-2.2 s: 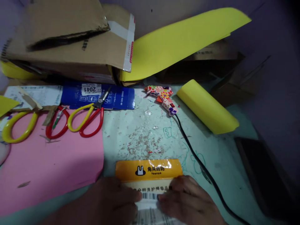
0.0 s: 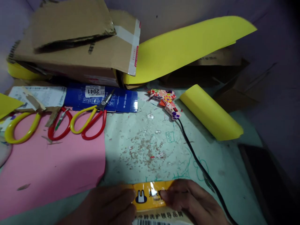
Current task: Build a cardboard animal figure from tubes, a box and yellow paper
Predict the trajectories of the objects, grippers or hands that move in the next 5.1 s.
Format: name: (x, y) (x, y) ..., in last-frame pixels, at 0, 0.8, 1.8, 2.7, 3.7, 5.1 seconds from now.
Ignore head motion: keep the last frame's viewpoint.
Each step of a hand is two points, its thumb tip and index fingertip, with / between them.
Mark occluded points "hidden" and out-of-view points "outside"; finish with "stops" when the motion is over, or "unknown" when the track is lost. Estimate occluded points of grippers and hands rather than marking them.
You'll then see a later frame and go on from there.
orange printed cardboard piece with brown back: (152, 209) outside outside outside outside outside
left hand: (130, 214)/(136, 210) (128, 178)/(137, 168) (141, 169)/(138, 171) (130, 171)/(129, 177) (121, 182)/(128, 185) (139, 173)/(142, 176)
right hand: (172, 211)/(167, 205) (170, 179)/(166, 166) (157, 174)/(154, 165) (174, 178)/(168, 174) (180, 188)/(170, 179) (159, 177)/(155, 176)

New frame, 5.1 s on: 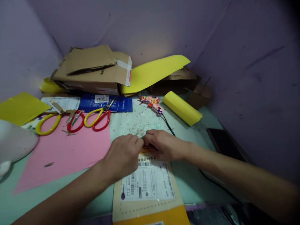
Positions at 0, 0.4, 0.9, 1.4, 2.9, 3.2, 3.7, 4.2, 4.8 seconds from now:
orange printed cardboard piece with brown back: (148, 186) (143, 193) (144, 192) (144, 198) (144, 197) (145, 184) (142, 174) (143, 178) (143, 168)
left hand: (135, 147)/(138, 151) (131, 153)/(133, 158) (127, 151)/(133, 155) (133, 164)/(133, 160) (125, 160)/(127, 164) (125, 152)/(123, 157) (122, 145)/(123, 149) (117, 152)/(123, 155) (151, 224)/(144, 182)
right hand: (150, 150)/(148, 150) (148, 155)/(148, 154) (144, 153)/(142, 154) (152, 156)/(148, 152) (160, 159)/(158, 159) (161, 150)/(154, 150) (159, 145)/(153, 143) (157, 148)/(153, 149) outside/(148, 182)

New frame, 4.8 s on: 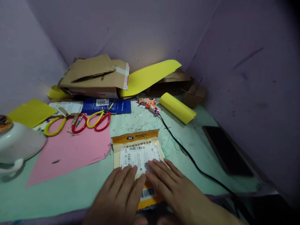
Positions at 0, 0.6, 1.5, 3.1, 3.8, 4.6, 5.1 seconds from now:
orange printed cardboard piece with brown back: (141, 162) (141, 153) (143, 161) (145, 163) (145, 164) (146, 165) (146, 167)
left hand: (147, 211)/(141, 175) (136, 184)/(144, 186) (120, 201)/(133, 195) (125, 182)/(132, 174) (136, 175)/(142, 175) unknown
right hand: outside/(145, 176) (159, 184)/(149, 182) (168, 192)/(156, 182) (174, 186)/(163, 171) (158, 177)/(150, 173) unknown

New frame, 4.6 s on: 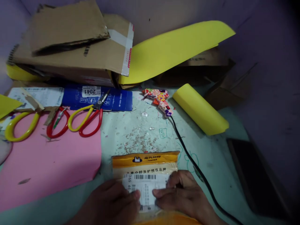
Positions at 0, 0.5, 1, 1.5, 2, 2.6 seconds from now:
orange printed cardboard piece with brown back: (147, 200) (148, 204) (148, 216) (148, 194) (134, 177) (141, 185)

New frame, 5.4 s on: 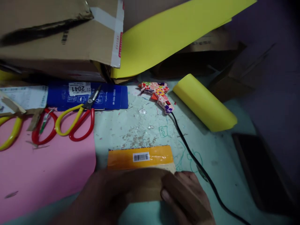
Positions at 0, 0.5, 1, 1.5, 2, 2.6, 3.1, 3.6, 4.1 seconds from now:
orange printed cardboard piece with brown back: (142, 175) (146, 206) (142, 183) (200, 146) (112, 158) (123, 193) outside outside (141, 203)
right hand: (165, 189)/(163, 193) (171, 218)/(164, 208) (179, 200)/(168, 195) (205, 202)/(189, 162) (189, 201)/(149, 147) (186, 144)/(119, 171) (141, 192)/(129, 190) unknown

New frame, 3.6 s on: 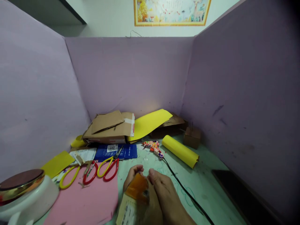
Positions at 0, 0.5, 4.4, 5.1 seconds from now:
orange printed cardboard piece with brown back: (140, 203) (149, 204) (153, 191) (150, 177)
right hand: (150, 168)/(147, 188) (147, 177)/(154, 185) unknown

